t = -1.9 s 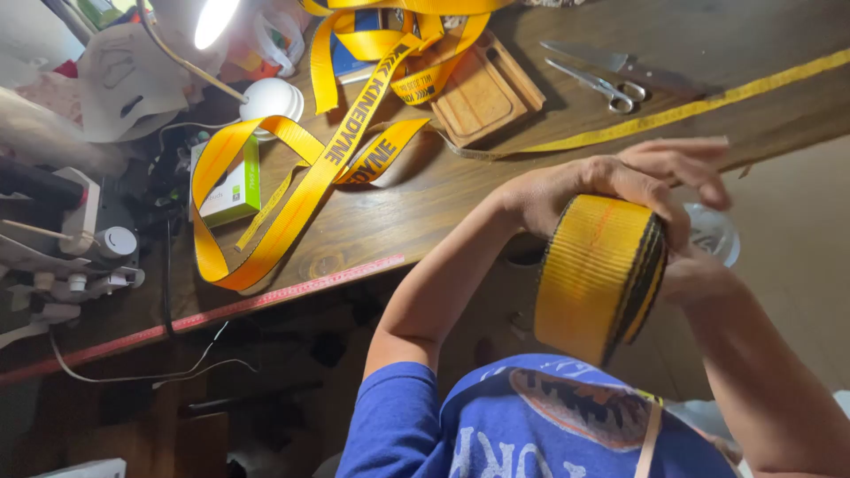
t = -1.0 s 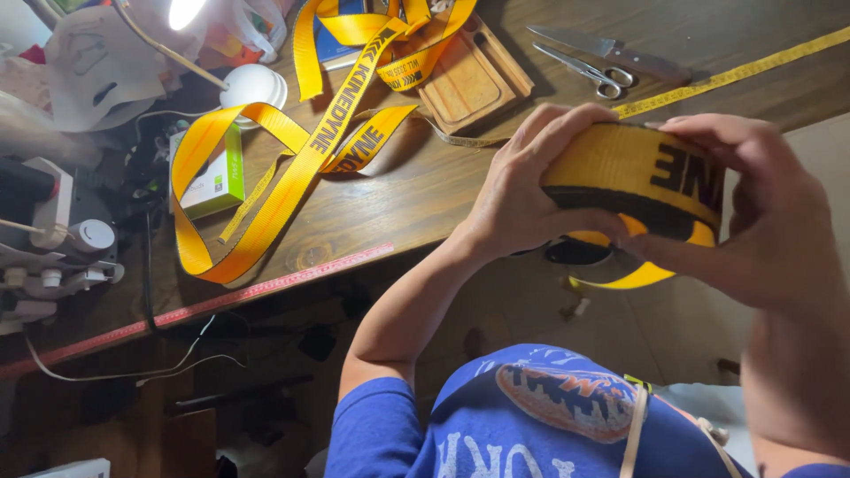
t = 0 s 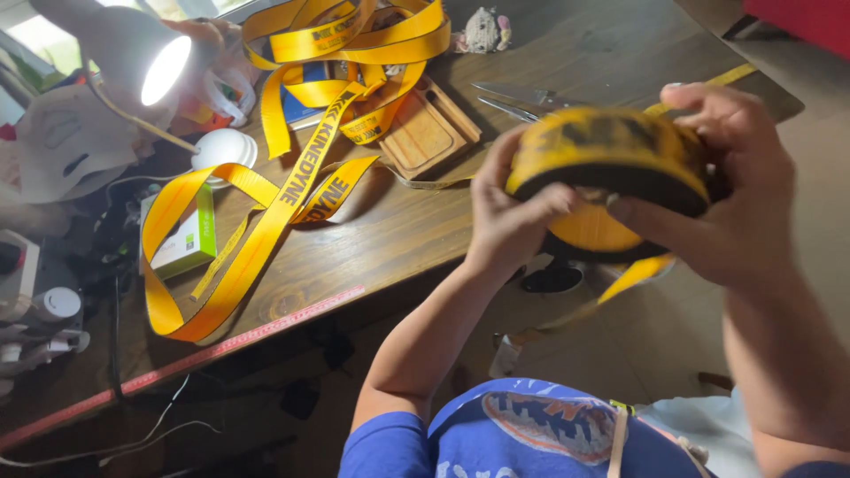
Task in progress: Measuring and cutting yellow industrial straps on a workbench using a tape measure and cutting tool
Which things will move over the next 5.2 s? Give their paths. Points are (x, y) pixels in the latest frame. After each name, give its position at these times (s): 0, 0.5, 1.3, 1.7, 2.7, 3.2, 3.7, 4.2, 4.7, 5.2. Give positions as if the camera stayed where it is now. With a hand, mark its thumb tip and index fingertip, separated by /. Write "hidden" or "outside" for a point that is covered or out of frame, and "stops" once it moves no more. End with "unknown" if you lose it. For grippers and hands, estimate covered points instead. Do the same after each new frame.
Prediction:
rolled yellow strap with metal hook: (608, 179) (576, 200) (638, 130) (556, 139) (540, 204) (525, 226) (548, 250) (523, 219) (523, 202) (552, 186)
left hand: (564, 192)/(538, 128) (536, 263)/(515, 156) (557, 182)/(543, 109) (506, 166)/(492, 128) (499, 229)/(473, 174) (485, 261)/(467, 182) (506, 284)/(484, 209) (467, 251)/(449, 183) (430, 234)/(445, 164) (468, 192)/(506, 179)
right hand: (611, 213)/(672, 111) (569, 226)/(583, 127) (649, 170)/(708, 80) (574, 185)/(619, 102) (579, 239)/(613, 173) (552, 264)/(577, 177) (569, 280)/(566, 180) (610, 264)/(592, 166) (557, 250)/(582, 192) (592, 233)/(624, 190)

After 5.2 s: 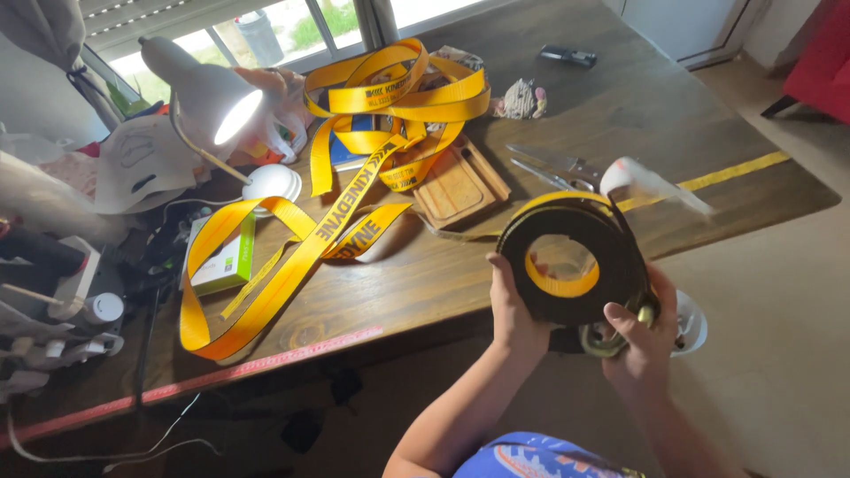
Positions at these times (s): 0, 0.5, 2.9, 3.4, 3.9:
rolled yellow strap with metal hook: (571, 260) (575, 213) hidden hidden hidden
cut length of yellow strap: (279, 292) (279, 292) (279, 292) (306, 298) (356, 320)
left hand: (489, 257)/(527, 247) (535, 220)/(530, 219) (402, 278)/(379, 270) (302, 308)/(255, 279) (324, 291)/(310, 272)
right hand: (608, 311)/(643, 272) (589, 271)/(592, 246) unknown

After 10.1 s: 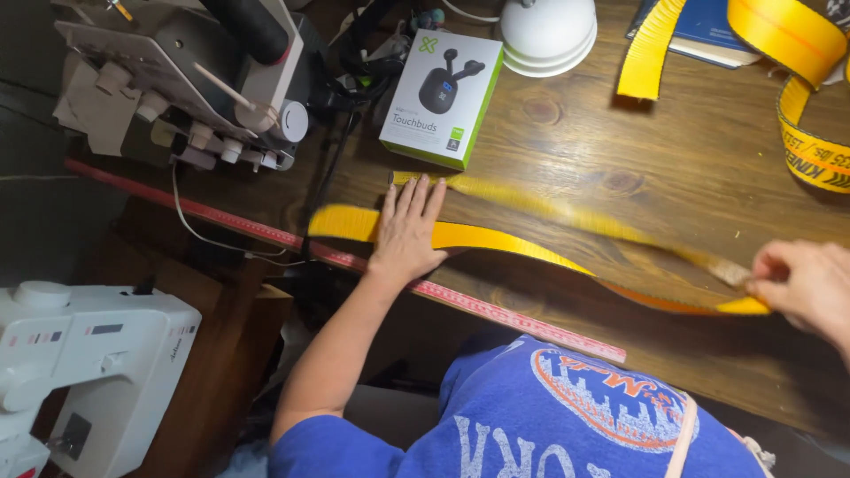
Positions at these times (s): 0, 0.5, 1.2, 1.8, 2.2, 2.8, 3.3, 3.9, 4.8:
cut length of yellow strap: (598, 281) (721, 349) outside outside (832, 301) outside (821, 310) (846, 346) (826, 396)
yellow tape measure: (611, 228) (728, 268) outside outside outside outside outside (821, 322) outside
left hand: (453, 255)/(443, 181) (443, 256)/(422, 187) (783, 364)/(780, 262) (764, 344)/(822, 296) (750, 348)/(814, 296) (754, 351)/(807, 300) (757, 358)/(810, 315) (758, 359)/(821, 332) (790, 396)/(794, 314)
right hand: (745, 284)/(760, 280) outside outside outside outside outside outside outside unknown

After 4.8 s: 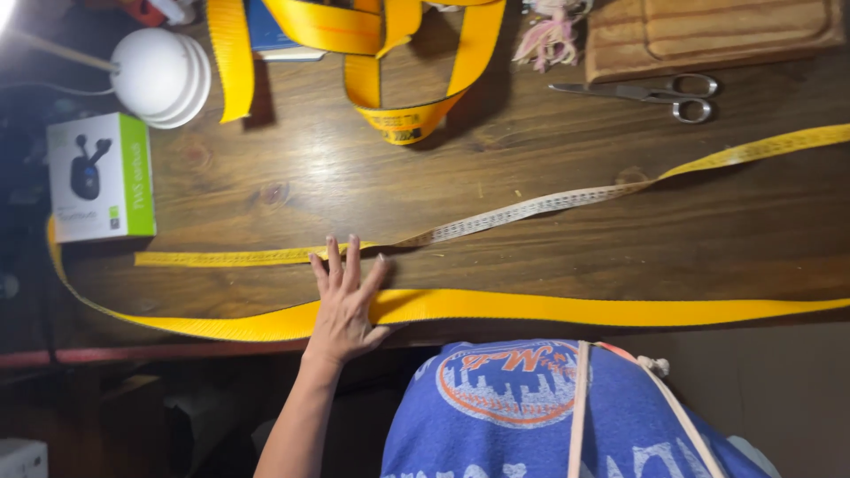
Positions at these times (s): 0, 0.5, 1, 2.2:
yellow tape measure: (491, 219) (474, 216) (491, 203) (268, 252)
left hand: (400, 327)/(387, 258) (367, 290)/(332, 234) (290, 260)/(225, 240) (173, 278)/(161, 255)

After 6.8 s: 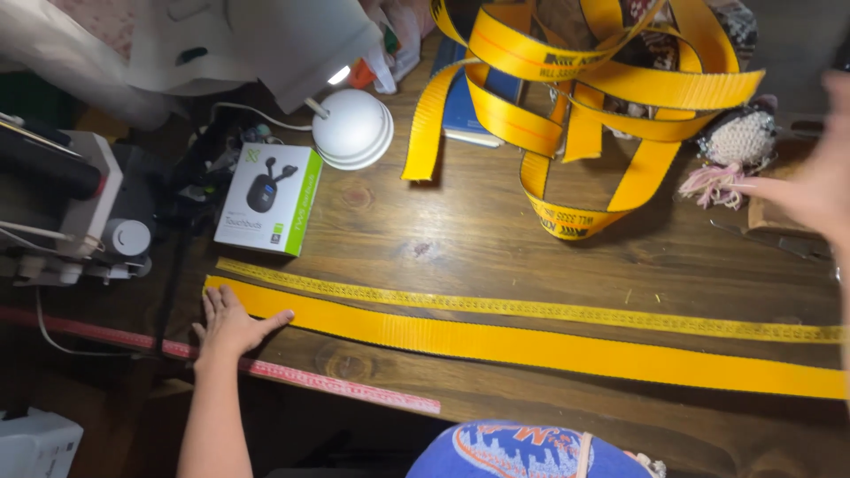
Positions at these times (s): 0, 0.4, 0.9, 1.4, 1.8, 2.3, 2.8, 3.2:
cut length of yellow strap: (531, 348) (471, 344) (471, 345) (468, 345) (461, 346) (471, 344) stops
long tangled yellow strap: (584, 100) (567, 73) (563, 89) (535, 103) (525, 104) stops
patterned cloth pouch: (664, 53) (664, 53) (664, 53) (675, 35) (670, 36) (676, 42) (677, 47) (664, 43)
right hand: (696, 175)/(767, 57) (512, 106)/(523, 92) (652, 87)/(732, 41) (642, 78)/(637, 61) (597, 84)/(609, 78) (625, 113)/(616, 95) (601, 109)/(604, 109) (718, 49)/(717, 45)

